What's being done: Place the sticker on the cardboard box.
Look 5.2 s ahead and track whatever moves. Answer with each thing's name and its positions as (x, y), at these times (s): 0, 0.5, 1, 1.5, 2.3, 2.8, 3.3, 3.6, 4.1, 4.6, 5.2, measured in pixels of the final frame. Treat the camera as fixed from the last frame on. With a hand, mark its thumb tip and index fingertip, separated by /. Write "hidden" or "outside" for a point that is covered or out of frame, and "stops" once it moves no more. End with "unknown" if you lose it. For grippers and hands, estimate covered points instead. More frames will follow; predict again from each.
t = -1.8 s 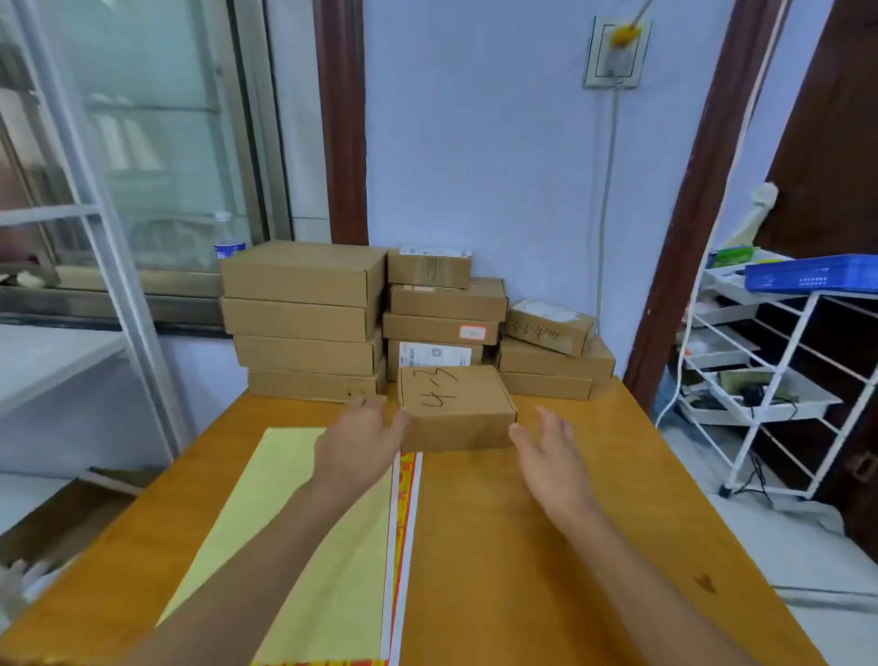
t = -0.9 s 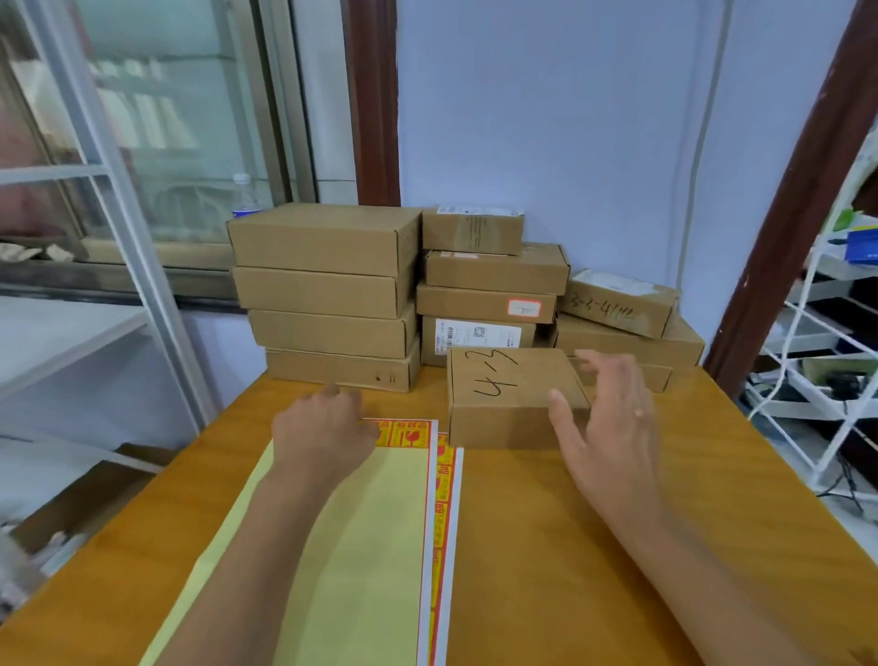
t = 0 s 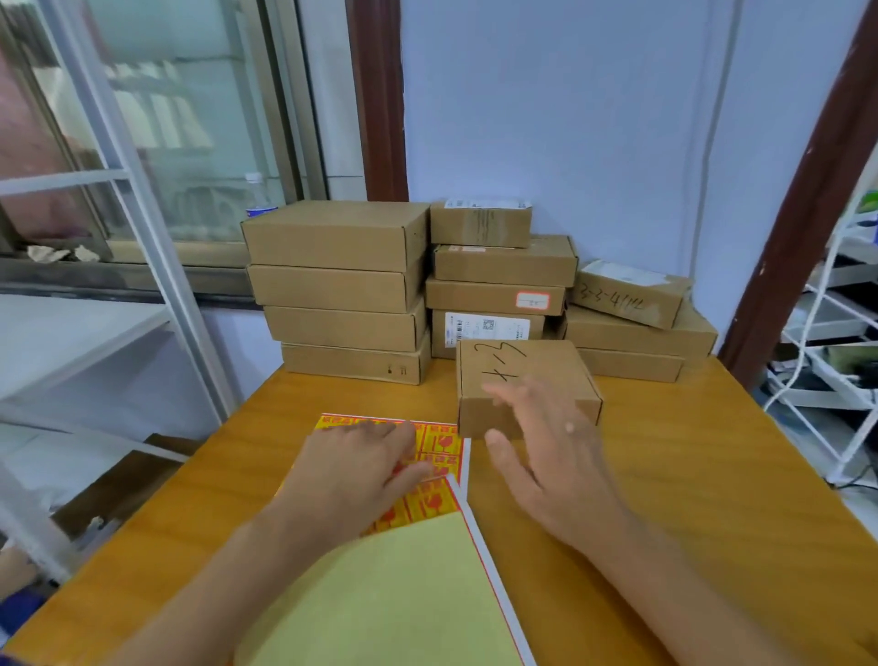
yellow sticker backing sheet: (384, 604) (457, 634) (512, 547) (489, 546) (480, 554) (476, 556) (477, 559) (470, 560) (449, 551) (426, 545) (435, 561)
red and yellow fragile sticker: (390, 516) (429, 509) (466, 468) (498, 432) hidden hidden hidden hidden hidden hidden (534, 485)
red and yellow fragile sticker: (432, 500) hidden hidden hidden hidden hidden hidden hidden hidden hidden (598, 525)
left hand: (434, 461)/(398, 455) (430, 428)/(433, 434) (476, 450)/(469, 439) (471, 440)/(470, 430) (482, 437)/(471, 440) (482, 442)/(470, 442) (481, 442)/(469, 441) (479, 443)/(468, 441) (479, 432)/(471, 437) (498, 457)/(498, 404) (505, 499)/(517, 457)
right hand: (492, 421)/(486, 389) (431, 539)/(438, 512) (510, 442)/(517, 438) (521, 435)/(521, 442) (490, 435)/(493, 438) (500, 431)/(499, 444) (501, 435)/(497, 446) (498, 436)/(495, 449) (503, 438)/(495, 443) (520, 436)/(524, 455) (536, 413)/(582, 459)

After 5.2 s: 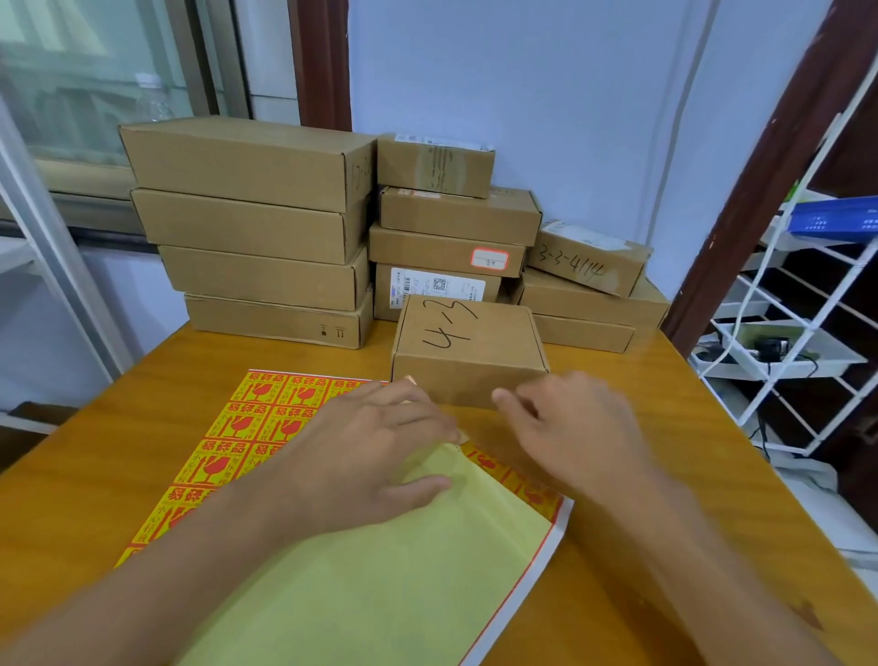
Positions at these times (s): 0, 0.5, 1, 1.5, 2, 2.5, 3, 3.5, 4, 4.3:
cardboard box marked 4-3: (468, 347) (468, 347) (468, 347) (468, 347) (468, 347) (468, 347) (468, 347) (469, 345) (503, 322) (486, 356)
yellow sticker backing sheet: (370, 556) (385, 555) (382, 568) (379, 582) (404, 576) (446, 548) stops
red and yellow fragile sticker: (487, 463) (505, 485) (514, 476) (565, 365) (541, 376) (546, 357) (517, 342) (522, 346) (546, 333) (512, 357)
left hand: (455, 480)/(468, 432) (457, 486)/(482, 419) (457, 488)/(483, 422) (457, 489)/(486, 431) (446, 427)/(463, 410) (526, 357)/(521, 354) (495, 338)/(478, 310) (434, 313)/(407, 287) (450, 327)/(410, 260) (448, 320)/(412, 292)
right hand: (491, 383)/(539, 433) (454, 440)/(505, 456) (484, 445)/(522, 464) (574, 344)/(587, 368) (538, 328)/(522, 354) (517, 359)/(534, 301) (533, 336)/(522, 370) (537, 336)/(522, 356) (568, 317)/(560, 343) (531, 341)/(532, 369)

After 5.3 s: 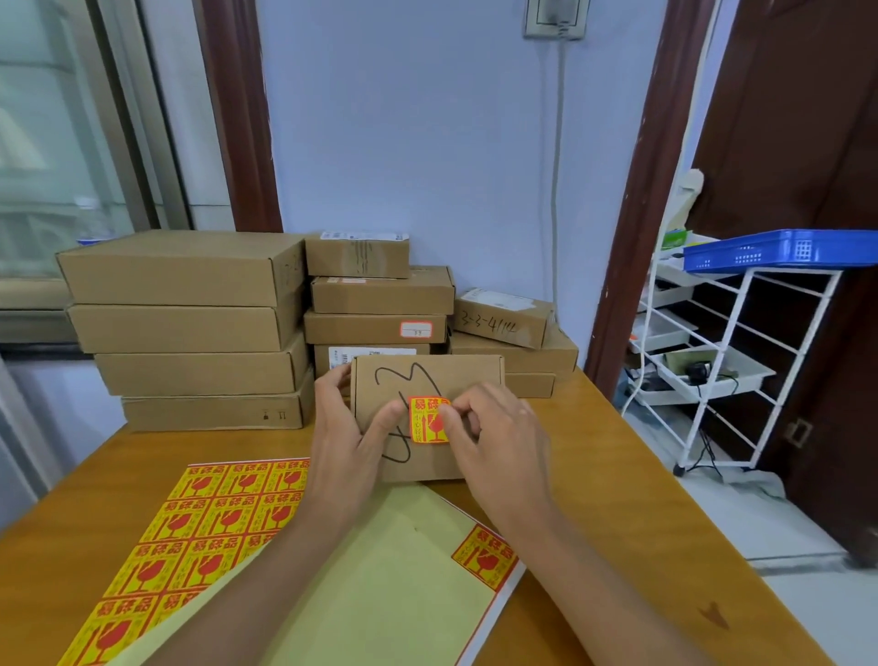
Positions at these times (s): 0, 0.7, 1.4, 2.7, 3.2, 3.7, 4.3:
left hand: (402, 400)/(353, 364) (406, 409)/(351, 363) (408, 408)/(348, 361) (412, 410)/(346, 376) (422, 415)/(350, 360) (417, 413)/(366, 343) (418, 418)/(363, 344)
right hand: (445, 404)/(454, 422) (443, 404)/(450, 424) (444, 402)/(459, 425) (445, 397)/(496, 360) (436, 410)/(485, 352) (438, 409)/(465, 350) (443, 409)/(465, 346)

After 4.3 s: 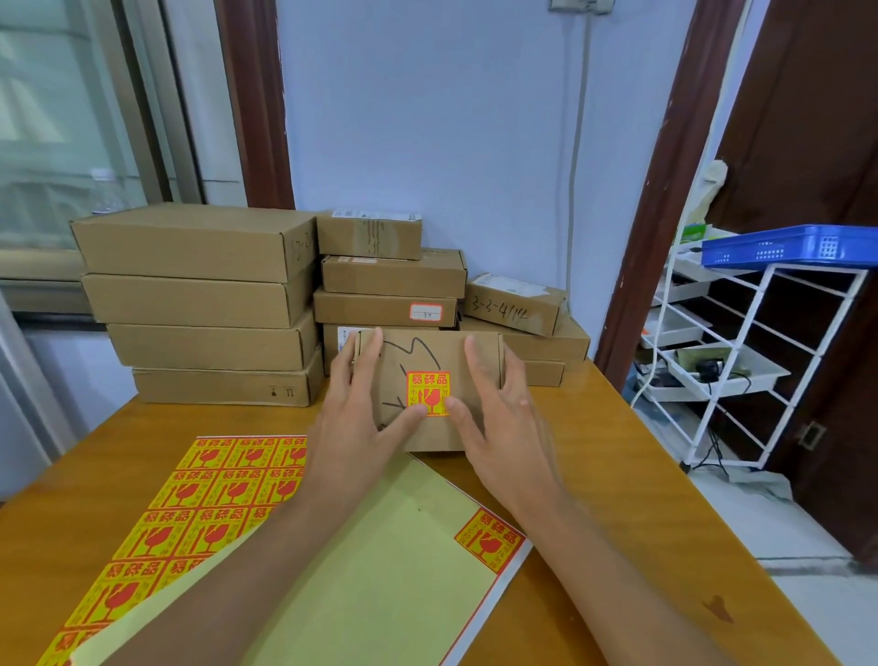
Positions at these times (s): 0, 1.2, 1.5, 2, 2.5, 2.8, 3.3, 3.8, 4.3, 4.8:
cardboard box marked 4-3: (428, 389) (431, 403) (430, 402) (435, 391) (434, 367) (417, 364) (408, 388) (375, 387) stops
red and yellow fragile sticker: (428, 393) (434, 410) (434, 409) (435, 396) (435, 368) (418, 348) (406, 370) (377, 367) stops
left hand: (427, 400)/(373, 323) (421, 390)/(379, 343) (416, 385)/(377, 344) (423, 399)/(377, 326) (432, 433)/(381, 326) (408, 387)/(354, 336) (392, 396)/(373, 365) (418, 423)/(402, 374) (434, 422)/(425, 365) (445, 419)/(440, 374)
right hand: (452, 392)/(476, 329) (455, 376)/(500, 332) (456, 378)/(496, 335) (447, 396)/(484, 337) (442, 412)/(497, 330) (445, 413)/(482, 344) (452, 420)/(473, 378) (435, 433)/(441, 368) (466, 406)/(511, 338) (536, 329)/(546, 283)

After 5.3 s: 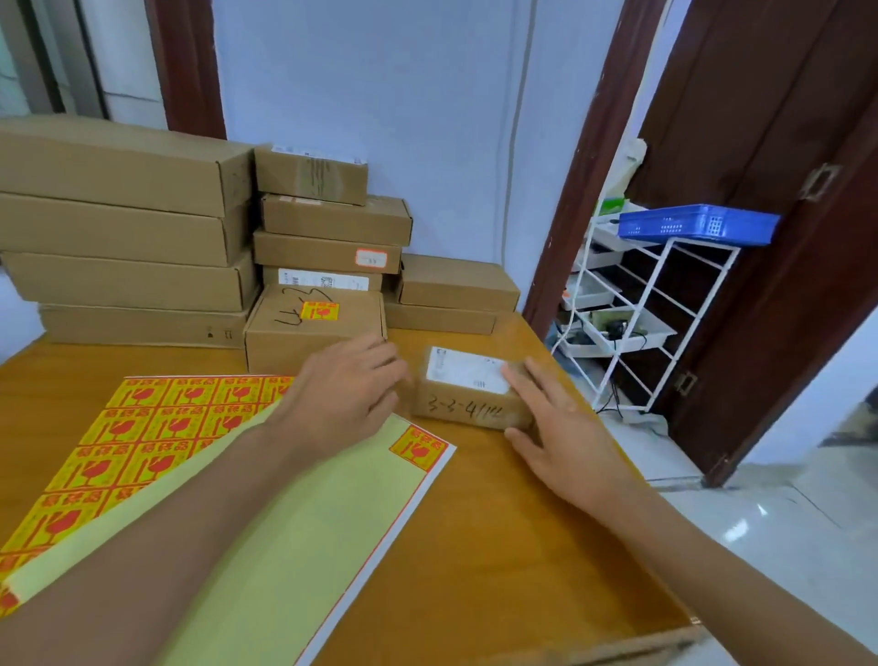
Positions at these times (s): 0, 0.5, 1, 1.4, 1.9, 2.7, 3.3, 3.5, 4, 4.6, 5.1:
yellow sticker backing sheet: (254, 522) (238, 529) (242, 532) (247, 534) (248, 541) (246, 544) (294, 519) stops
red and yellow fragile sticker: (418, 448) (418, 448) (422, 451) (422, 449) (424, 448) (430, 446) (460, 361) (438, 374) (443, 390) (508, 359) (462, 374)
left hand: (388, 383)/(396, 386) (392, 410)/(399, 411) (395, 395)/(400, 409) (398, 393)/(388, 407) (400, 394)/(392, 406) (404, 395)/(396, 406) (404, 368)/(397, 392) (415, 363)/(418, 405) (433, 397)/(421, 408) (461, 377)/(441, 304) (460, 420)/(461, 338)
right hand: (505, 429)/(507, 358) (390, 453)/(402, 432) (396, 455)/(413, 445) (415, 440)/(422, 453) (397, 453)/(419, 450) (400, 449)/(408, 452) (479, 366)/(478, 377) (442, 382)/(447, 390) (473, 370)/(473, 382) (540, 354)/(532, 363) (491, 357)/(487, 369)

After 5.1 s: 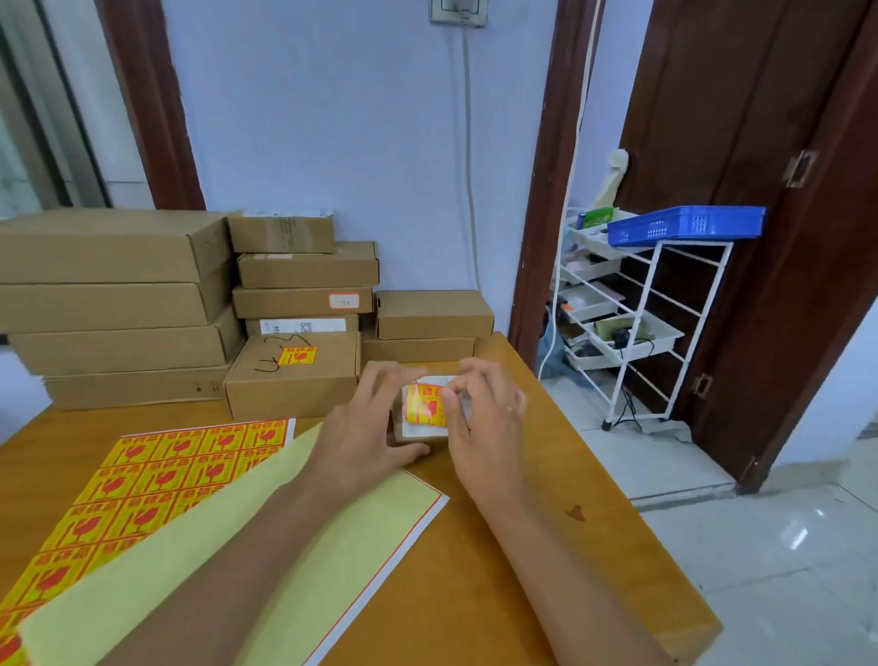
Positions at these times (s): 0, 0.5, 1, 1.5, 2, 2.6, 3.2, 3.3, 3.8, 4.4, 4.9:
red and yellow fragile sticker: (424, 405) (428, 407) (425, 408) (426, 409) (428, 411) (430, 410) (423, 407) (422, 408) (420, 410) (423, 393) (394, 358)
small cardboard box with white label: (432, 411) (430, 410) (431, 411) (433, 412) (435, 412) (440, 408) (431, 406) (429, 407) (432, 407) (433, 399) (405, 369)
left hand: (429, 450)/(422, 370) (419, 454)/(414, 363) (420, 418)/(403, 372) (423, 429)/(404, 379) (423, 433)/(414, 396) (425, 434)/(416, 405) (414, 427)/(410, 400) (414, 427)/(411, 397) (414, 419)/(417, 388) (401, 407)/(392, 375) (370, 393)/(359, 368)
right hand: (450, 387)/(449, 398) (450, 389)/(453, 399) (446, 392)/(449, 399) (446, 392)/(449, 397) (447, 393)/(450, 401) (449, 393)/(466, 371) (437, 414)/(430, 395) (435, 418)/(429, 398) (426, 456)/(429, 397) (440, 429)/(451, 378) (412, 391)/(415, 356)

